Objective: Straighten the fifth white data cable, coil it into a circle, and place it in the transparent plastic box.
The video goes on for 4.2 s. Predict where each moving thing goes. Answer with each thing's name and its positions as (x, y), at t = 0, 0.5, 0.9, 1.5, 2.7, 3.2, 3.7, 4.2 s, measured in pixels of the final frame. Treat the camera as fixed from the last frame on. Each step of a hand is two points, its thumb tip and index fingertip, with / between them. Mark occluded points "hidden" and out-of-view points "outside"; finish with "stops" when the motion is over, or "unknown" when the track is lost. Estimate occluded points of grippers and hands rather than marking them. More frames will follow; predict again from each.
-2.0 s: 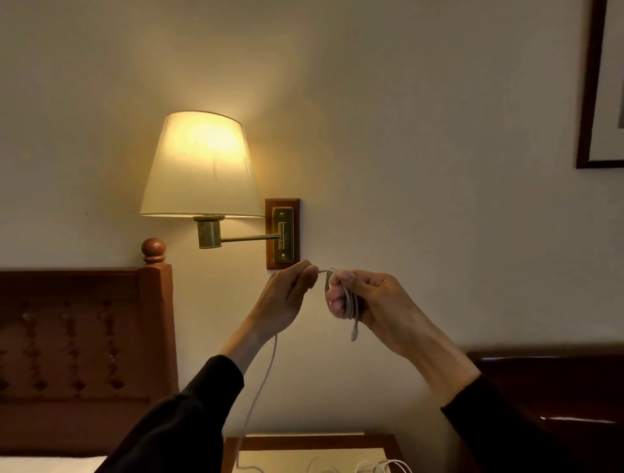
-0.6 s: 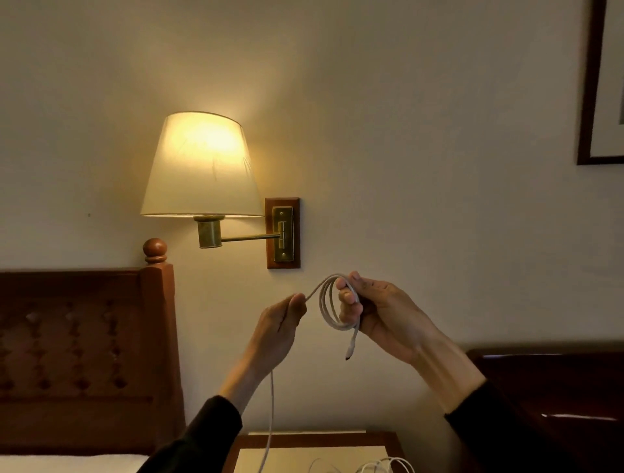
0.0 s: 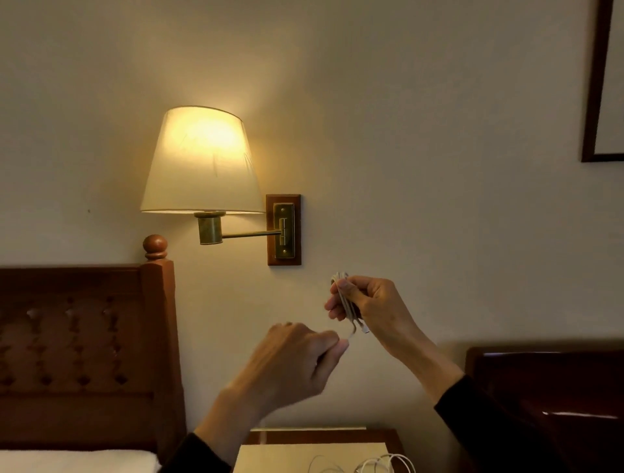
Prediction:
white data cable: (347, 302) (331, 316) (353, 289) (355, 304) (330, 323) (330, 311) (337, 304) (323, 326)
left hand: (347, 341)/(326, 364) (320, 288)/(309, 293) (289, 301)/(286, 316) (352, 328)/(336, 350) (310, 311)/(316, 304) (327, 309)/(322, 311) (337, 350)/(335, 389) (304, 288)/(319, 328)
right hand: (342, 280)/(329, 293) (339, 290)/(330, 313) (370, 263)/(363, 276) (352, 282)/(347, 302) (346, 295)/(337, 311) (344, 283)/(332, 302) (350, 269)/(338, 288) (323, 282)/(317, 311)

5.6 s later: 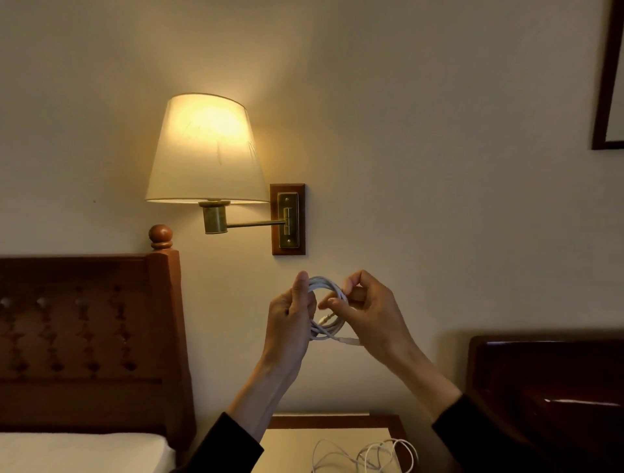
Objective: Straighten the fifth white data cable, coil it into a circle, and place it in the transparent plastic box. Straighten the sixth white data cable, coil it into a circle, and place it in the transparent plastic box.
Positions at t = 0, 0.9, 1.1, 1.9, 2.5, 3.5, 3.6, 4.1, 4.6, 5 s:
white data cable: (327, 309) (322, 306) (321, 306) (318, 398) outside outside stops
long white data cable: (386, 454) (386, 454) (386, 454) (386, 454) (386, 454) (386, 454) (386, 454) (386, 454) (386, 454) (364, 427)
grayish-white data cable: hidden hidden hidden outside outside outside outside outside (331, 420) (287, 457)
left hand: (305, 275)/(330, 299) (294, 288)/(314, 309) (292, 291)/(313, 311) (306, 393)/(310, 408) outside outside outside outside (303, 398)/(309, 409) (258, 443)/(255, 422)
right hand: (329, 297)/(340, 292) (348, 307)/(345, 305) (349, 303)/(332, 308) (331, 383)/(327, 377) outside outside outside outside (372, 463)/(359, 443) (341, 439)/(339, 442)

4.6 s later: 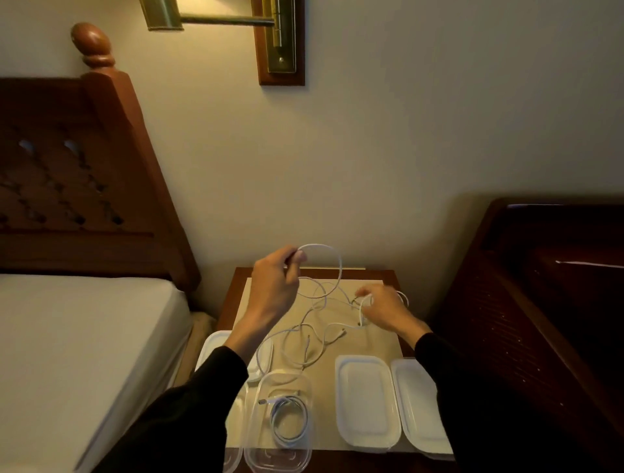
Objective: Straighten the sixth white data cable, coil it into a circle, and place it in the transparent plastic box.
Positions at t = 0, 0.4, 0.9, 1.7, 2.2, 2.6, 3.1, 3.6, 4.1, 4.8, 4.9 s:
long white data cable: (367, 305) (386, 298) (343, 200) (330, 185) (321, 154) (286, 132) (313, 133) (284, 96) (339, 115) (303, 117) (310, 123)
grayish-white data cable: (331, 273) (283, 302) (281, 315) stops
left hand: (300, 252)/(306, 262) (254, 290)/(251, 272) (314, 172)/(319, 190) (270, 199)/(274, 172) (296, 121)/(304, 139) (210, 33)/(231, 59) (306, 134)/(317, 153) (178, 23)/(202, 47) (332, 113)/(338, 136) (227, 86)/(245, 98) (248, 95)/(257, 112)
right hand: (367, 308)/(355, 292) (338, 289)/(336, 291) (352, 217)/(351, 234) (349, 184)/(344, 205) (336, 175)/(325, 198) (349, 205)/(343, 223) (325, 120)/(319, 145) (374, 140)/(371, 171) (345, 91)/(345, 132) (390, 135)/(389, 167) (393, 145)/(393, 176)

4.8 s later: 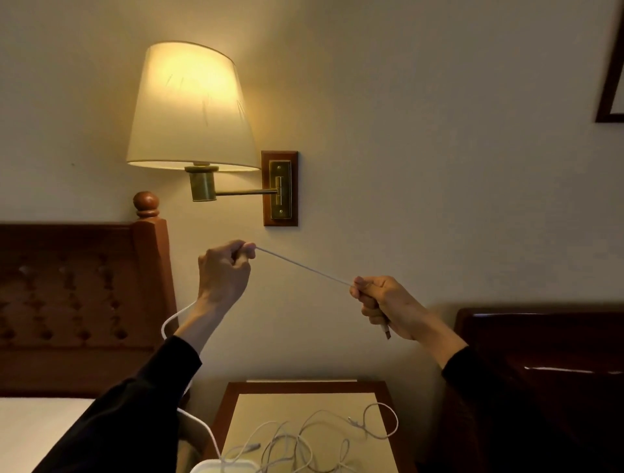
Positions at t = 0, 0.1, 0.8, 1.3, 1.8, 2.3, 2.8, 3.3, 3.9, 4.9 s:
long white data cable: (297, 264) (303, 268) (318, 261) (325, 267) (302, 246) (286, 289) (303, 267) (282, 265) (326, 277) (311, 277)
left hand: (248, 246)/(258, 252) (261, 252)/(267, 261) (300, 269)/(304, 276) (298, 277)/(294, 291) (284, 244)/(293, 261) (249, 251)/(262, 255) (269, 273)/(273, 266) (205, 229)/(216, 242) (319, 273)/(317, 296) (292, 268)/(290, 286)
right hand: (358, 275)/(359, 297) (361, 280)/(363, 303) (321, 276)/(338, 230) (347, 255)/(346, 267) (336, 291)/(351, 332) (315, 297)/(311, 317) (315, 256)/(311, 273) (353, 287)/(352, 306) (331, 263)/(329, 285) (350, 286)/(349, 305)

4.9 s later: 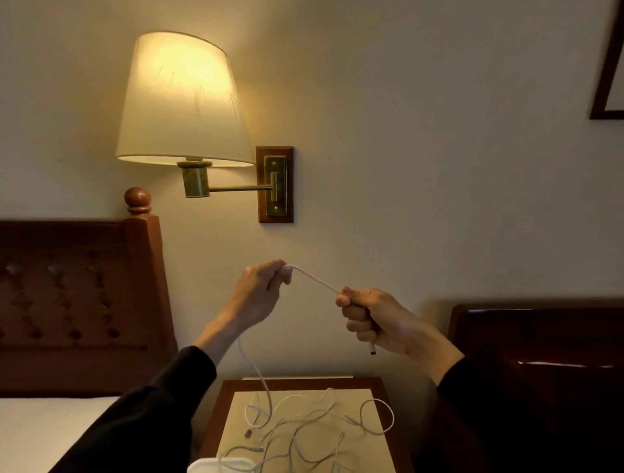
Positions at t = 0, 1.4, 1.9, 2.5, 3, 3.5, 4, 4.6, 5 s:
long white data cable: (307, 274) (330, 277) (345, 271) (329, 273) (353, 230) (328, 273) (340, 242) (329, 271) (326, 259)
left hand: (288, 266)/(286, 284) (301, 265)/(301, 283) (339, 338)/(323, 356) (307, 242)/(304, 255) (324, 315)/(318, 342) (313, 251)/(304, 264) (302, 289)/(306, 315) (325, 265)/(314, 270) (304, 251)/(305, 270)
right hand: (347, 283)/(346, 302) (339, 257)/(329, 271) (347, 237)/(333, 247) (331, 254)/(314, 277) (359, 201)/(347, 212) (330, 255)/(317, 276) (353, 216)/(338, 227) (327, 254)/(317, 274) (341, 229)/(322, 245)

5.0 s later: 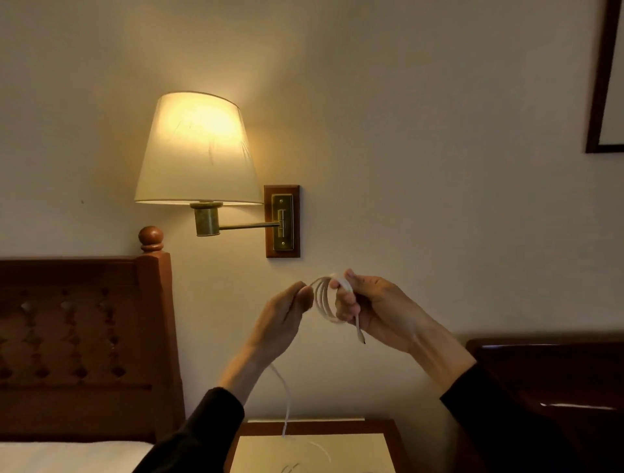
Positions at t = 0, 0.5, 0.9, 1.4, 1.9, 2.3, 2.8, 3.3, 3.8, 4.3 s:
long white data cable: (332, 298) (355, 269) (333, 300) (326, 303) (343, 282) (326, 315) (345, 278) (327, 322) (324, 318) (317, 313)
left hand: (310, 291)/(312, 310) (332, 368)/(317, 398) (329, 295)/(313, 322) (299, 301)/(303, 327) (334, 331)/(324, 354) (319, 282)/(303, 292) (297, 342)/(291, 356) (331, 311)/(318, 312) (300, 314)/(309, 302) (305, 301)/(320, 304)
right hand: (346, 269)/(328, 286) (356, 246)/(342, 254) (331, 283)/(319, 299) (342, 277)/(316, 289) (338, 264)/(327, 274) (329, 288)/(313, 311) (359, 250)/(342, 261) (323, 302)/(315, 323) (332, 291)/(325, 311) (326, 285)/(313, 306)

